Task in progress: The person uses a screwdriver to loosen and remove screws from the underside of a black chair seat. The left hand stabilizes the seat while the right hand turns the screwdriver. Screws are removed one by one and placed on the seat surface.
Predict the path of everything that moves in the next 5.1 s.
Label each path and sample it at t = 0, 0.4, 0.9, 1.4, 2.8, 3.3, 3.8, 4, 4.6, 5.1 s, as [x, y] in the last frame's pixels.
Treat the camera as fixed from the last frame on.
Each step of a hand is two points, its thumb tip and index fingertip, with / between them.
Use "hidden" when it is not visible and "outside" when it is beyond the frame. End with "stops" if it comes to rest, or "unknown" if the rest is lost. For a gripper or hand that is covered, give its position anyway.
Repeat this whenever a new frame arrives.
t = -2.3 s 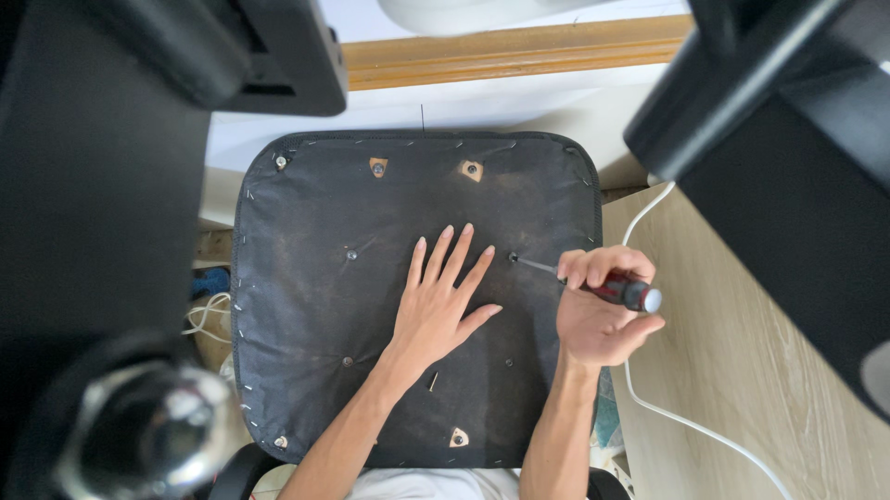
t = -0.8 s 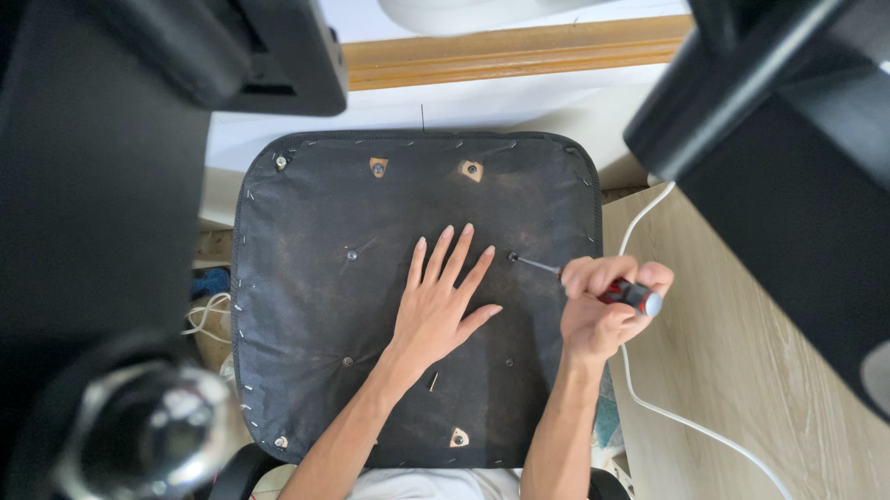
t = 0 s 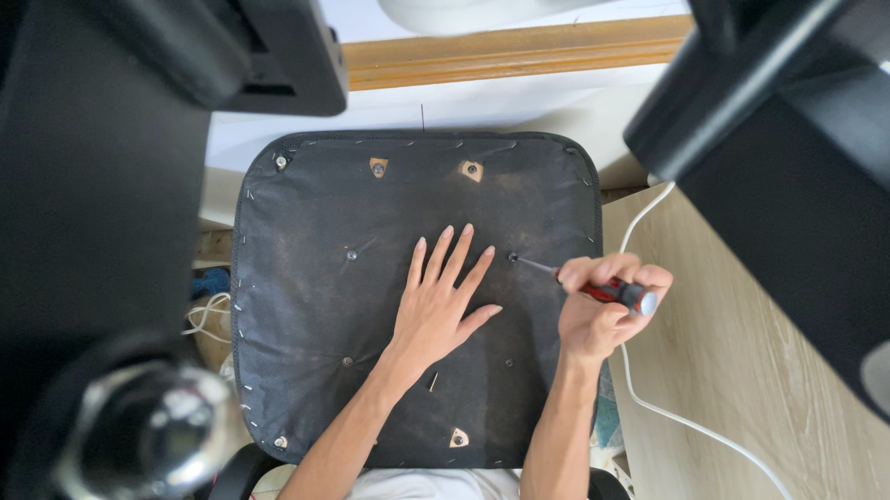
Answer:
red and black screwdriver: [601, 287] [597, 285] [604, 289] [604, 292] [591, 283] [599, 290] [604, 290] [593, 285] [593, 284] [577, 278]
right hand: [624, 300]/[633, 270] [637, 316]/[617, 273] [628, 303]/[639, 271] [646, 337]/[630, 276] [635, 319]/[612, 278] [628, 319]/[626, 276] [641, 322]/[643, 269] [631, 320]/[625, 276] [592, 279]/[648, 277] [566, 280]/[628, 278]

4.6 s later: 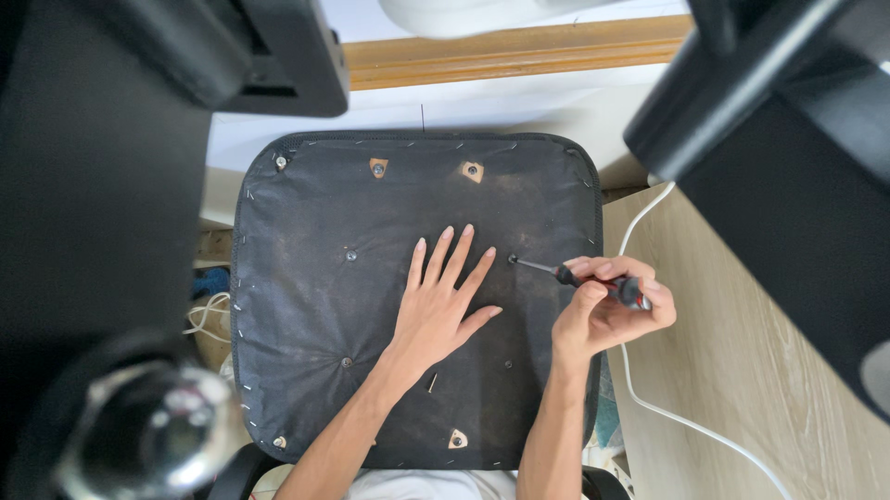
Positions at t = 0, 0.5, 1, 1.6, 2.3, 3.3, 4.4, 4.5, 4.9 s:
red and black screwdriver: [592, 283] [576, 278] [574, 271] [574, 270] [575, 277] [579, 266] [577, 276] [572, 276] [562, 276]
left hand: [499, 310]/[490, 250] [499, 310]/[494, 253] [505, 304]/[503, 253] [518, 308]/[510, 249] stops
right hand: [591, 279]/[647, 276] [565, 280]/[626, 278] [568, 278]/[626, 270] [560, 276]/[619, 273] [566, 283]/[632, 274] [573, 278]/[633, 269] [575, 289]/[629, 280] [565, 288]/[623, 277] [560, 291]/[607, 281]

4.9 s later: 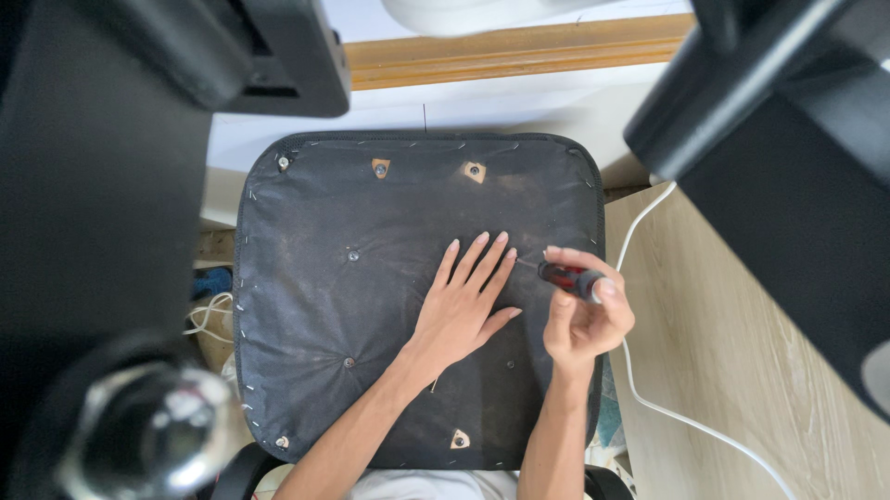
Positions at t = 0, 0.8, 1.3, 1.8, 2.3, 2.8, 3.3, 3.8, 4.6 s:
red and black screwdriver: [563, 276] [558, 281] [564, 282] [586, 292] [586, 291] [567, 288] [592, 271] [590, 280] [610, 274]
left hand: [518, 311]/[510, 252] [518, 312]/[510, 251] [518, 311]/[508, 253] [493, 386]/[498, 296] [471, 422]/[482, 334] unknown
right hand: [561, 292]/[608, 282] [551, 297]/[595, 286] [552, 293]/[605, 288] [611, 326]/[631, 288] [606, 329]/[627, 285] [562, 302]/[611, 286] [602, 286]/[657, 270] [588, 286]/[645, 284] [626, 267]/[680, 272]

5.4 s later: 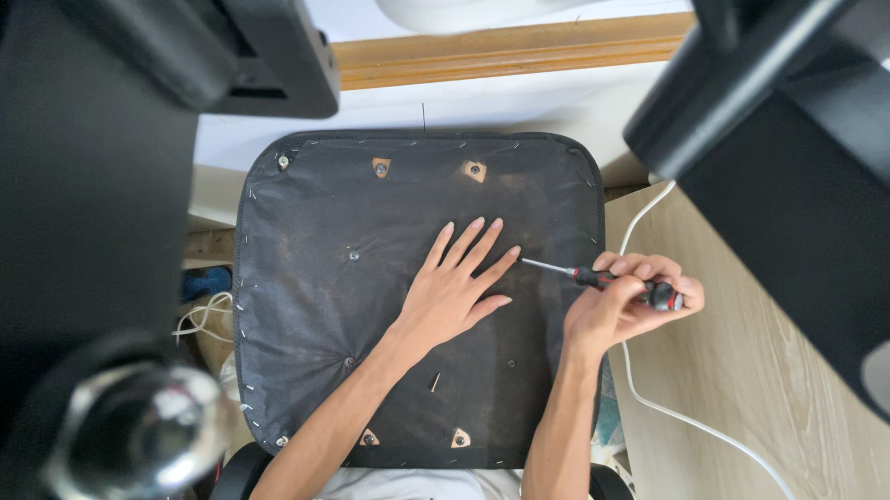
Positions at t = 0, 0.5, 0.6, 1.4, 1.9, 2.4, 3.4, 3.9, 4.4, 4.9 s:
red and black screwdriver: [612, 283] [608, 286] [605, 282] [596, 291] [602, 286] [598, 281] [596, 285] [605, 279] [595, 287] [590, 273]
right hand: [646, 266]/[675, 270] [685, 330]/[645, 286] [669, 324]/[638, 281] [635, 333]/[603, 299] [633, 293]/[623, 269] [635, 313]/[613, 273] [611, 328]/[617, 271] [664, 323]/[637, 279] [649, 333]/[614, 287] [631, 311]/[615, 265]

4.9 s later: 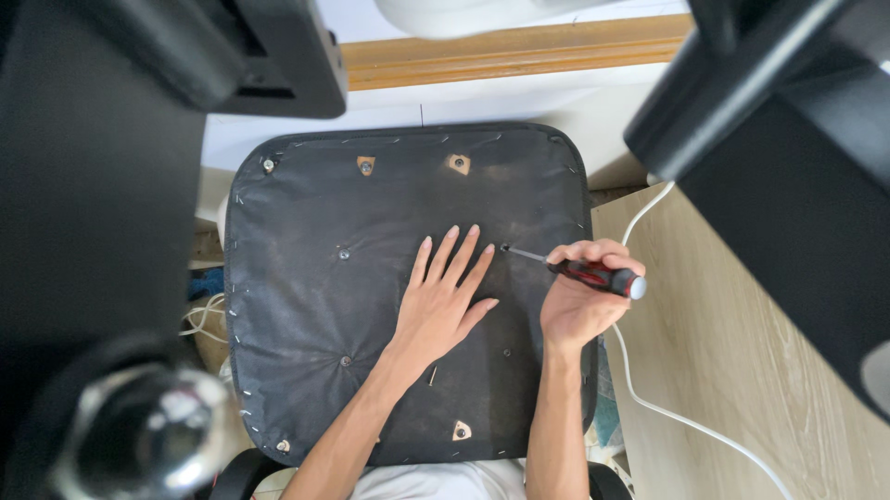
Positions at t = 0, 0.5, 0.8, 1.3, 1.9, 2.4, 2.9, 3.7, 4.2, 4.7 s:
red and black screwdriver: [584, 272] [572, 276] [569, 290] [575, 274] [572, 241] [590, 270] [598, 278] [563, 286] [601, 295] [596, 295]
right hand: [624, 310]/[609, 264] [599, 316]/[588, 269] [611, 339]/[585, 280] [629, 314]/[622, 255] [582, 247]/[613, 224] [626, 288]/[653, 271] [642, 302]/[655, 272] [590, 323]/[586, 287] [664, 332]/[631, 302] [646, 337]/[624, 293]

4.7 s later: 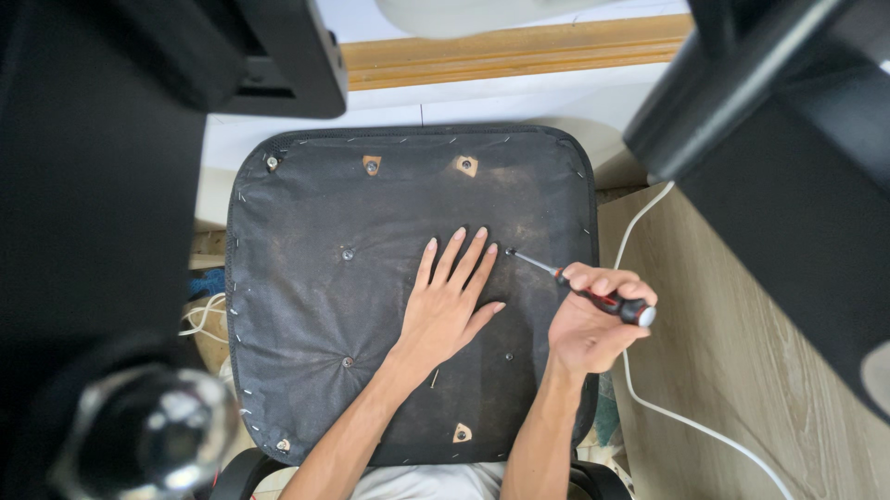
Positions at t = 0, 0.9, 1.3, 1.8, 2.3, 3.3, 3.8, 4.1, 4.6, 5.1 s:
red and black screwdriver: [595, 293] [581, 304] [581, 303] [582, 303] [579, 302] [578, 281] [594, 275] [598, 272] [584, 273] [574, 280]
right hand: [645, 336]/[623, 292] [632, 357]/[622, 298] [620, 351]/[616, 309] [601, 347]/[663, 311] [582, 309]/[631, 310] [565, 283]/[632, 285] [597, 281]/[667, 272] [604, 284]/[680, 277] [579, 280]/[654, 271] [562, 290]/[632, 279]

